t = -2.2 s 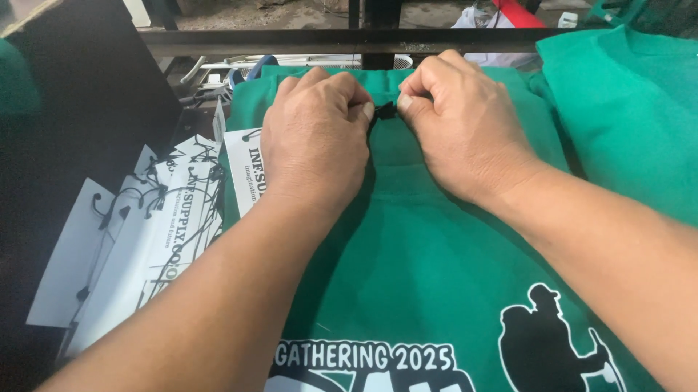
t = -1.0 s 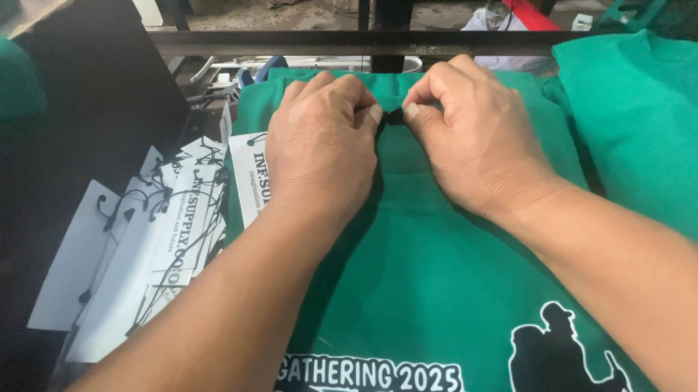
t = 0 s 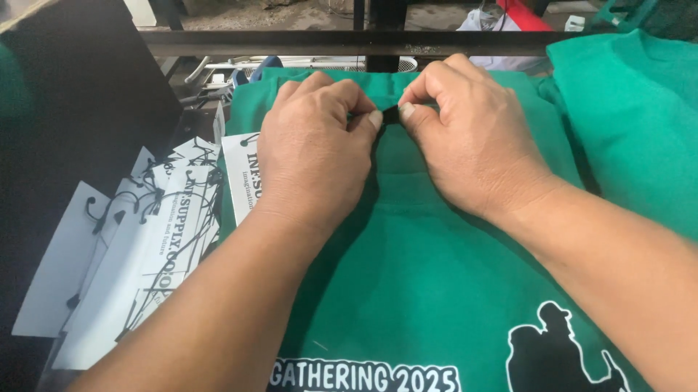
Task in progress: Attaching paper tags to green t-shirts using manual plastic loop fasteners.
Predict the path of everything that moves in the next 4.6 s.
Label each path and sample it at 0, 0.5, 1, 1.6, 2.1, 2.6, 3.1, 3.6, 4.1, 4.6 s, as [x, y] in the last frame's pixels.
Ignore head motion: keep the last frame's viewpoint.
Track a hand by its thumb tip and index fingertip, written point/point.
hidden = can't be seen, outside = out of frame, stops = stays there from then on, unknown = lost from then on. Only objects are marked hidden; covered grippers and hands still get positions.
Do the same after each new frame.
left hand: [377, 115]/[366, 127] [367, 114]/[361, 125] [372, 116]/[362, 126] [375, 117]/[365, 126] [365, 110]/[361, 119] [358, 105]/[355, 115] [359, 105]/[356, 114] [355, 108]/[354, 114] [355, 113]/[352, 119] [370, 112]/[365, 121]

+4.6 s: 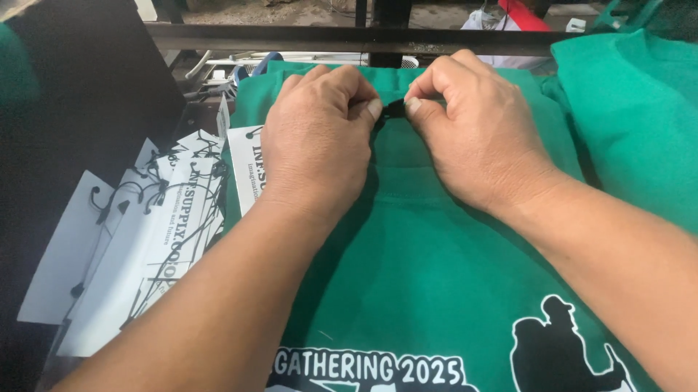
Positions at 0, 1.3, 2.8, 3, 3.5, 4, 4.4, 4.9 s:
black plastic loop fastener: [384, 107] [386, 106] [393, 96] [397, 99] [403, 96] stops
left hand: [376, 107]/[370, 116] [375, 104]/[372, 115] [385, 96]/[381, 103] [391, 102]/[380, 111] [382, 102]/[381, 111] [389, 102]/[380, 109] [392, 105]/[387, 108] [395, 104]/[386, 115]
right hand: [416, 103]/[418, 107] [415, 101]/[419, 108] [398, 95]/[406, 95] [398, 89]/[413, 99] [404, 87]/[413, 99] [403, 87]/[411, 104] stops

